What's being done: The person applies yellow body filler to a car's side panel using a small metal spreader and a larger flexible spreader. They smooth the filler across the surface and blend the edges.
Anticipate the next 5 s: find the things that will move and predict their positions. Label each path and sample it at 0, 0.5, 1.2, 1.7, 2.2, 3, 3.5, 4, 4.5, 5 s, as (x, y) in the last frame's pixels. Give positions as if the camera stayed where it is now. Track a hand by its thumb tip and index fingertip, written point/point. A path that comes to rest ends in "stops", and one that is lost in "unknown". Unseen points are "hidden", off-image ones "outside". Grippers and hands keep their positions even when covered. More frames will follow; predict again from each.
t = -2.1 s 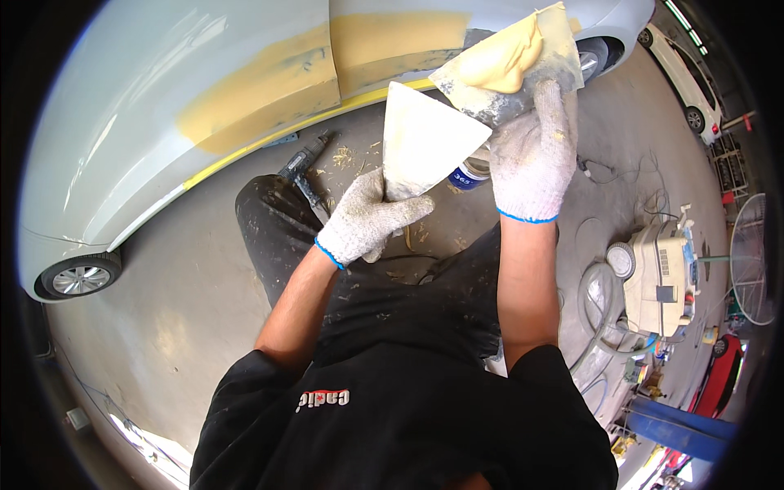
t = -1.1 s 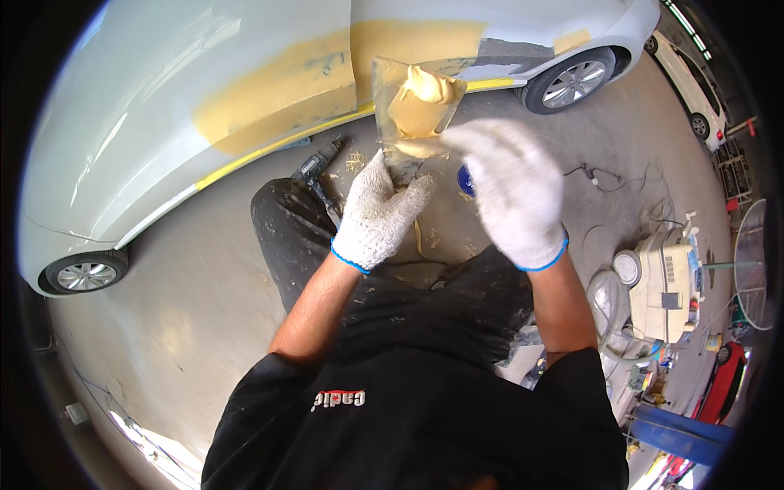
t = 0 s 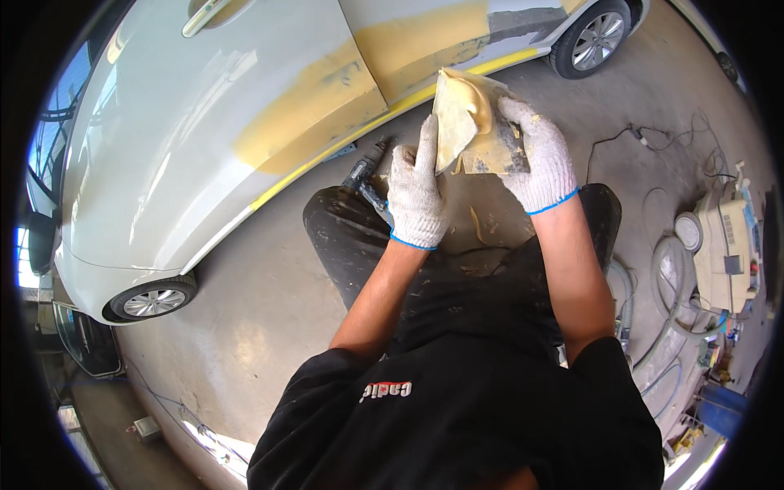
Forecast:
triangular putty knife with handle: (450, 132) (449, 139) (453, 127) (456, 129) (444, 140) (440, 129) (455, 131) (486, 128) (467, 65) (458, 82)
small rectangular metal spreader: (492, 129) (474, 88) (477, 76) (483, 152) (457, 78) (471, 75) (487, 154) (519, 73) (515, 142) (474, 141)
left hand: (430, 173)/(431, 121) (462, 184)/(451, 162) (468, 182)/(462, 151) (432, 171)/(429, 116) (457, 186)/(445, 165) (462, 185)/(455, 155) (440, 167)/(439, 117) (494, 164)/(482, 148) (499, 92)/(488, 86) (254, 172)/(243, 170)
right hand: (508, 100)/(489, 87) (505, 96)/(495, 84) (494, 99)/(476, 81) (496, 118)/(480, 105) (489, 92)/(475, 80) (489, 93)/(473, 77) (507, 126)/(492, 113) (544, 90)/(534, 78) (524, 124)/(511, 124) (487, 135)/(477, 137)

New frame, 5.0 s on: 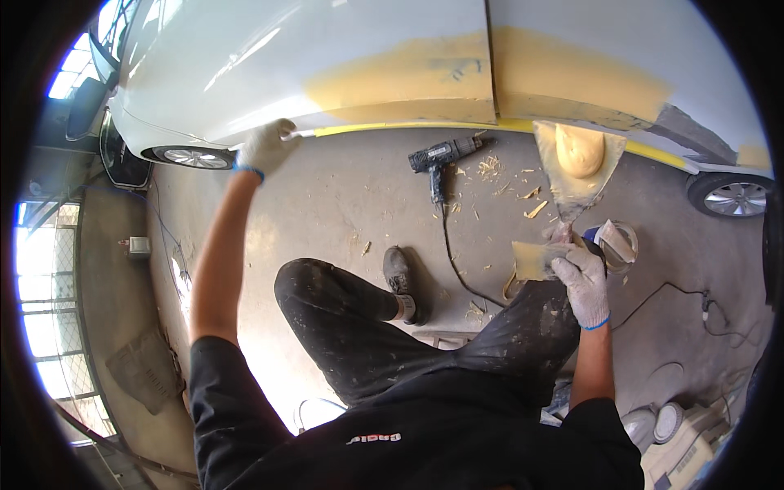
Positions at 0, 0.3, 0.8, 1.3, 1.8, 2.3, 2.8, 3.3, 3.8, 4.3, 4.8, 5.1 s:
triangular putty knife with handle: (576, 178) (620, 184) (637, 259) (579, 246) (392, 211) (322, 275) (378, 201) (439, 195) (427, 192) (410, 178) stops
small rectangular metal spreader: (539, 261) (558, 264) (547, 315) (509, 326) (400, 346) (326, 339) (471, 233) (537, 235) (485, 211) (388, 69) (401, 89) (403, 100)
left hand: (304, 137)/(297, 126) (472, 80)/(461, 68) (316, 130)/(324, 122) (481, 187)/(490, 166) (372, 295)/(395, 265) (312, 324)/(289, 301) (358, 238)/(356, 230) (435, 213)/(427, 212) (414, 221)/(416, 215) (369, 100)/(390, 102) (384, 111)/(399, 109) (395, 121)/(405, 125)
right hand: (555, 267)/(546, 258) (573, 271)/(563, 259) (560, 330)/(558, 315) (523, 337)/(519, 321) (423, 343)/(416, 333) (331, 334)/(325, 301) (491, 232)/(492, 189) (558, 234)/(557, 215) (499, 207)/(503, 192) (396, 94)/(375, 79) (404, 124)/(388, 103) (409, 127)/(396, 110)

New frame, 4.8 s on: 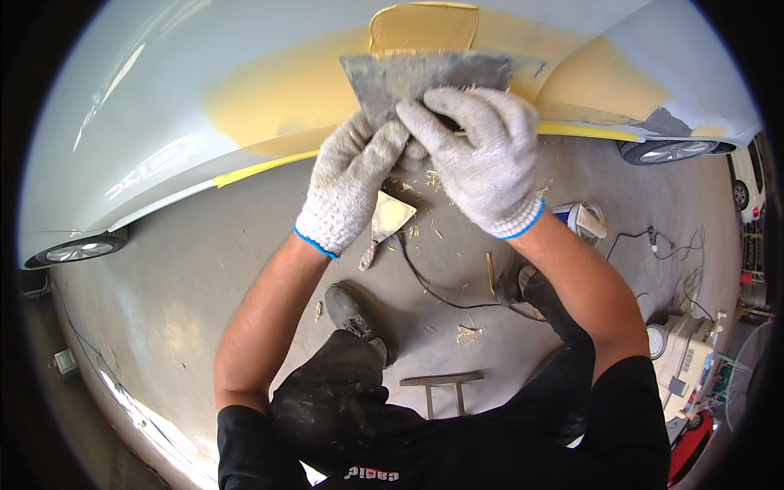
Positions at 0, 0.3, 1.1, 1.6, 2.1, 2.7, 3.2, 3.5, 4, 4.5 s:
small rectangular metal spreader: (423, 83) (402, 102) (492, 113) (501, 98) (465, 110) (436, 155) (503, 119) (486, 159) (481, 175) (547, 163)
left hand: (395, 125)/(411, 120) (390, 140)/(404, 145) (469, 141)/(475, 155) (486, 126)/(494, 133) (444, 140)/(454, 147) (421, 179)/(429, 184) (478, 136)/(486, 146) (474, 185)/(473, 198) (379, 224)/(376, 233) (370, 249)/(351, 239)
right hand: (426, 146)/(403, 110) (415, 148)/(396, 120) (497, 153)/(484, 125) (499, 147)/(489, 118) (467, 159)/(450, 133) (440, 202)/(422, 170) (491, 165)/(476, 131) (486, 201)/(474, 167) (495, 189)/(487, 172) (557, 174)/(548, 162)

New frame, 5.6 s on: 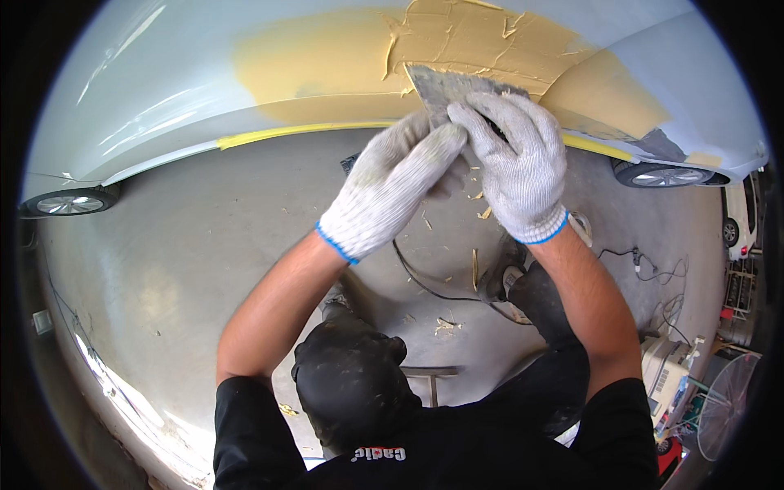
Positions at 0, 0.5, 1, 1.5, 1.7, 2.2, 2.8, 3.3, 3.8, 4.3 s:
small rectangular metal spreader: (463, 96) (447, 90) (401, 81) (367, 74) (362, 117) (332, 129) (341, 129) (356, 107) (404, 108) (453, 97)
left hand: (450, 135)/(463, 147) (424, 112)/(433, 131) (380, 104)/(391, 121) (343, 100)/(355, 112) (338, 142)/(348, 151) (306, 156)/(319, 158) (315, 158)/(329, 162) (325, 140)/(340, 144) (372, 135)/(383, 143) (422, 129)/(430, 132)
right hand: (479, 142)/(452, 109) (445, 130)/(424, 98) (404, 124)/(379, 93) (373, 114)/(343, 86) (361, 154)/(340, 126) (324, 162)/(309, 138) (340, 171)/(325, 146) (347, 155)/(334, 132) (397, 156)/(379, 127) (433, 154)/(423, 119)

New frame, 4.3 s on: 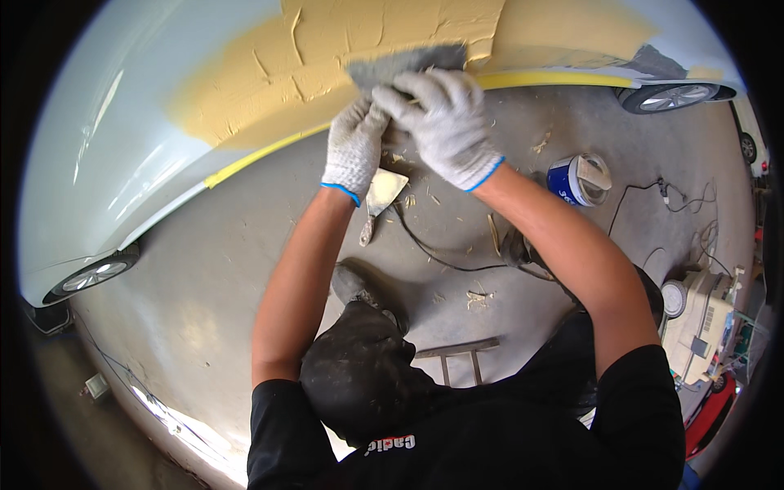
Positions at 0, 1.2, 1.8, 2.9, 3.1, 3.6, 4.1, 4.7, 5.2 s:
small rectangular metal spreader: (404, 70) (433, 110) (440, 29) (432, 104) (381, 89) (443, 95) (443, 98) (424, 97) (434, 104)
left hand: (384, 112)/(395, 112) (441, 130)/(448, 144) (447, 52)/(464, 64) (426, 130)/(433, 141) (381, 114)/(393, 129) (436, 118)/(442, 132) (437, 123)/(444, 130) (426, 135)/(436, 150) (440, 133)/(445, 147)
right hand: (401, 134)/(376, 103) (453, 134)/(436, 107) (469, 57)/(439, 10) (443, 131)/(428, 102) (406, 129)/(392, 101) (454, 139)/(439, 109) (450, 139)/(439, 105) (435, 149)/(427, 112) (454, 139)/(439, 107)

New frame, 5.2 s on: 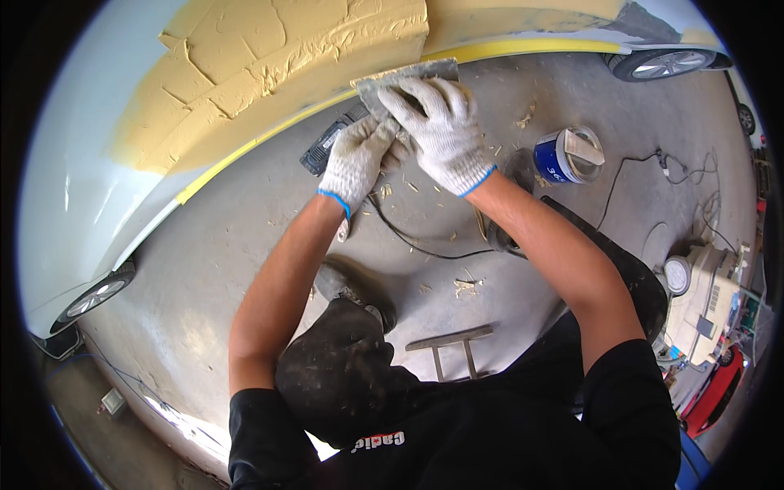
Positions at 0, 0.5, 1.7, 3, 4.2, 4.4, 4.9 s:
small rectangular metal spreader: (402, 86) (413, 110) (571, 158) hidden hidden hidden hidden
large dark flexible spreader: hidden hidden (591, 316) hidden (206, 174) (206, 83) (212, 92)
left hand: (391, 120)/(400, 135) (412, 149)/(416, 173) (414, 250)/(406, 253) unknown
right hand: (406, 125)/(383, 93) (445, 165)/(428, 132) (605, 273)/(613, 271) unknown

